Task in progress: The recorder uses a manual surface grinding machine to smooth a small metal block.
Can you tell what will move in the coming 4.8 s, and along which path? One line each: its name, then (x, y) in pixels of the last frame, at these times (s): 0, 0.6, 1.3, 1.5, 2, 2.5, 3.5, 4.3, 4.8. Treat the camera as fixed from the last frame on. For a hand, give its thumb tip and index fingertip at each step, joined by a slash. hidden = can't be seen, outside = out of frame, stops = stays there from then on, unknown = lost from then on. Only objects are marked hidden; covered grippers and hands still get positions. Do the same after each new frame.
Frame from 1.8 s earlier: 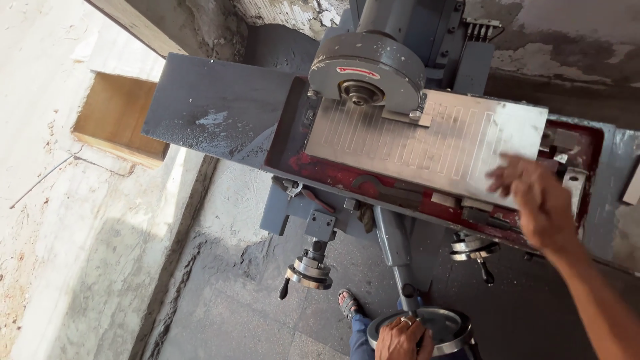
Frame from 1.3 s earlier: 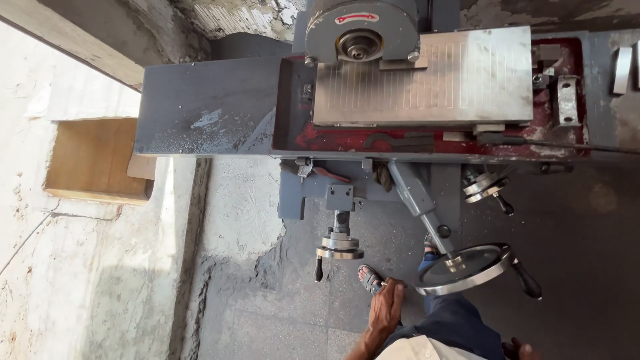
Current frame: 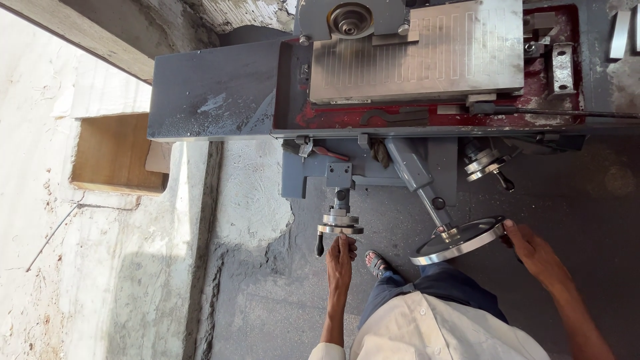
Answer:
large chrome-rimmed handwheel with black handle: (458, 242) (461, 241) (473, 245) (471, 238) (490, 241) (500, 231) (485, 247) (470, 238) (493, 250)
small chrome cross-feed handwheel: (340, 228) (341, 228) (352, 224) (352, 224) (352, 224) (352, 224) (359, 232) (347, 223) (360, 232)
small chrome height-feed handwheel: (487, 166) (487, 166) (487, 166) (487, 166) (502, 170) (511, 165) (503, 144) stops
left hand: (342, 235)/(355, 244) (360, 231)/(365, 238) (402, 240)/(403, 247) (429, 243)/(428, 244) (464, 233)/(460, 237) (464, 223)/(462, 226) (327, 226)/(323, 230) (380, 220)/(377, 232) (359, 228)/(357, 238)
right hand: (513, 224)/(507, 239) (466, 252)/(475, 267) (512, 238)/(500, 230) (515, 232)/(510, 239) (500, 183)/(522, 161) (491, 178)/(517, 153) (534, 223)/(530, 244) (505, 238)/(517, 248) (425, 272)/(429, 263)

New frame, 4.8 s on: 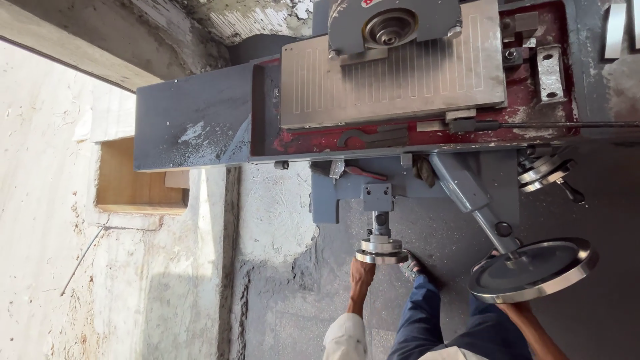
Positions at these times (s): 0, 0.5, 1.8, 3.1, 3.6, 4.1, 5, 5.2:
large chrome-rimmed handwheel with black handle: (532, 270) (523, 259) (523, 249) (524, 249) (533, 260) (527, 253) (538, 256) (536, 253)
left hand: (380, 252)/(379, 261) (346, 239)/(377, 251) (372, 251)/(354, 243) (380, 261)/(387, 263) (382, 247)/(383, 256) (376, 259)/(380, 265) (405, 253)/(407, 259) (376, 250)/(379, 258)
right hand: (456, 295)/(460, 283) (533, 249)/(538, 253) (474, 273)/(481, 276) (560, 275)/(557, 274) (493, 290)/(492, 300) (487, 284)/(484, 296) (490, 285)/(490, 294) (497, 285)/(495, 304)

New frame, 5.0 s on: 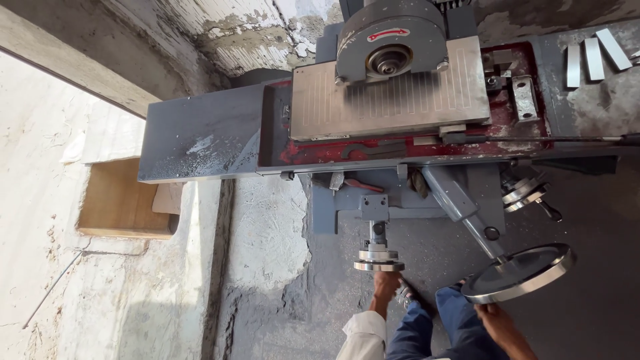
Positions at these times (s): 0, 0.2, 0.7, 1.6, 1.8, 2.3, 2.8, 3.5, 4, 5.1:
large chrome-rimmed handwheel with black handle: (518, 274) (516, 269) (505, 267) (523, 279) (529, 279) (510, 263) (510, 265) (521, 267) (514, 270) (511, 274)
left hand: (396, 269)/(398, 276) (369, 265)/(371, 273) (363, 265)/(368, 273) (409, 277)/(411, 282) (379, 274)/(382, 279) (365, 270)/(369, 274) (407, 273)/(413, 283) (408, 271)/(413, 281) (405, 271)/(410, 279) (402, 268)/(407, 278)
right hand: (475, 302)/(476, 312) (482, 300)/(481, 320) (471, 297)/(473, 305) (489, 308)/(486, 320) (492, 300)/(492, 301) (514, 275)/(512, 271) (476, 304)/(479, 300) (491, 285)/(495, 292) (499, 287)/(505, 290) (509, 279)/(497, 272)

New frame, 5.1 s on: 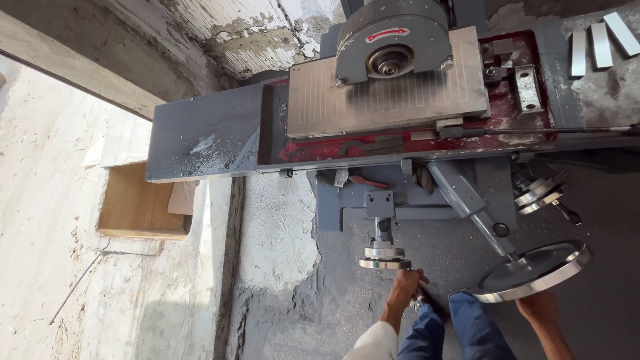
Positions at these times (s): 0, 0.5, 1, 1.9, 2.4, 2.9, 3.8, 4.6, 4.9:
large chrome-rimmed handwheel with black handle: (530, 272) (521, 261) (502, 262) (496, 261) stops
small chrome cross-feed handwheel: (384, 262) (379, 253) (369, 251) (364, 242) (365, 243) stops
small chrome height-feed handwheel: (540, 196) (540, 196) (540, 196) (514, 187) (516, 186) (519, 187) (518, 192) stops
left hand: (412, 266)/(418, 275) (367, 261)/(362, 256) (373, 256)/(348, 249) (387, 249)/(335, 243) (388, 251)/(336, 244) (391, 252)/(338, 245) stops
right hand: (528, 278)/(515, 270) (572, 270)/(579, 279) (525, 286)/(523, 312) (501, 201)/(530, 168) (503, 205)/(523, 174) (496, 207)/(538, 175) (501, 211)/(533, 178) stops

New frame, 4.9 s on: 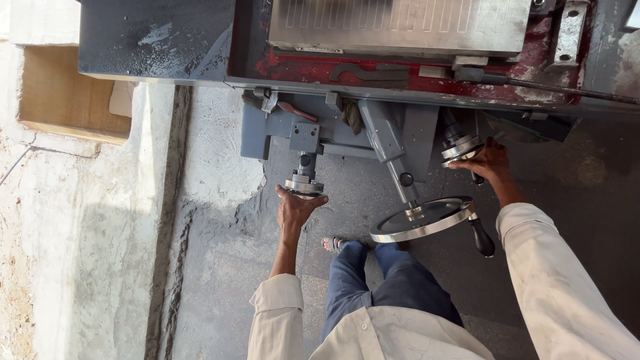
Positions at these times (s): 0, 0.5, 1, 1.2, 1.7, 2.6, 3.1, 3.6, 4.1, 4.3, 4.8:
large chrome-rimmed handwheel with black handle: (422, 220) (422, 220) (422, 220) (422, 220) (424, 215) (455, 224) (441, 218) (433, 212) (448, 216) (448, 212) (449, 225)
small chrome cross-feed handwheel: (303, 189) (303, 189) (300, 189) (302, 191) (304, 189) (315, 199) (310, 194) (302, 191) (314, 192) (310, 190) (313, 201)
left hand: (325, 201)/(273, 188) (325, 201)/(273, 188) (324, 201)/(272, 189) (324, 202)/(272, 189) (323, 198)/(272, 189) (325, 194)/(331, 199) (279, 191)/(290, 199) (302, 207)/(272, 189) (299, 202)/(297, 200) (307, 203)/(297, 194) (333, 198)/(334, 203)
right hand: (449, 168)/(481, 140) (451, 169)/(475, 144) (451, 167)/(478, 144) (455, 162)/(480, 141) (475, 208)/(464, 235) (408, 239)/(414, 231) (403, 247)/(406, 249) (393, 247)/(385, 247) (393, 244)/(396, 247) (461, 210)/(466, 210) (383, 251)/(393, 265)

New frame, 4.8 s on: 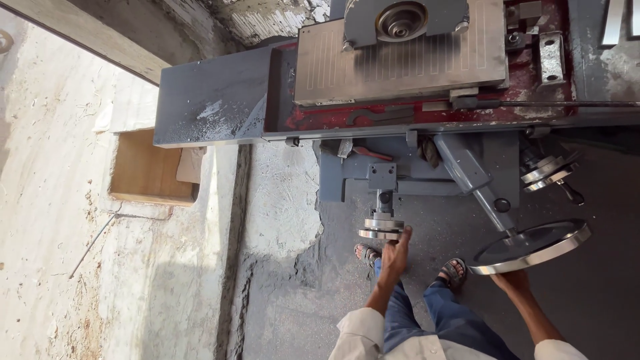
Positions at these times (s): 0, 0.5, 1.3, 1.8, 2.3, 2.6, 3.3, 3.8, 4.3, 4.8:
large chrome-rimmed handwheel with black handle: (529, 248) (520, 245) (526, 243) (540, 248) (523, 245) (516, 243) (527, 247) (523, 247) (522, 250) (529, 252)
left hand: (407, 228)/(402, 235) (389, 227)/(400, 237) (361, 233)/(404, 241) (358, 226)/(382, 247) (380, 245)/(350, 226) (363, 242)/(365, 237) (413, 249)/(373, 233) (389, 231)/(390, 231) (386, 234)/(400, 240) (372, 235)/(402, 239)
right hand: (463, 279)/(476, 294) (523, 253)/(530, 260) (529, 254)/(536, 250) (474, 273)/(486, 289) (510, 250)/(515, 239) (473, 279)/(473, 277) (492, 282)/(501, 289) (542, 282)/(536, 279) (472, 287)/(484, 297) (565, 252)/(566, 249)

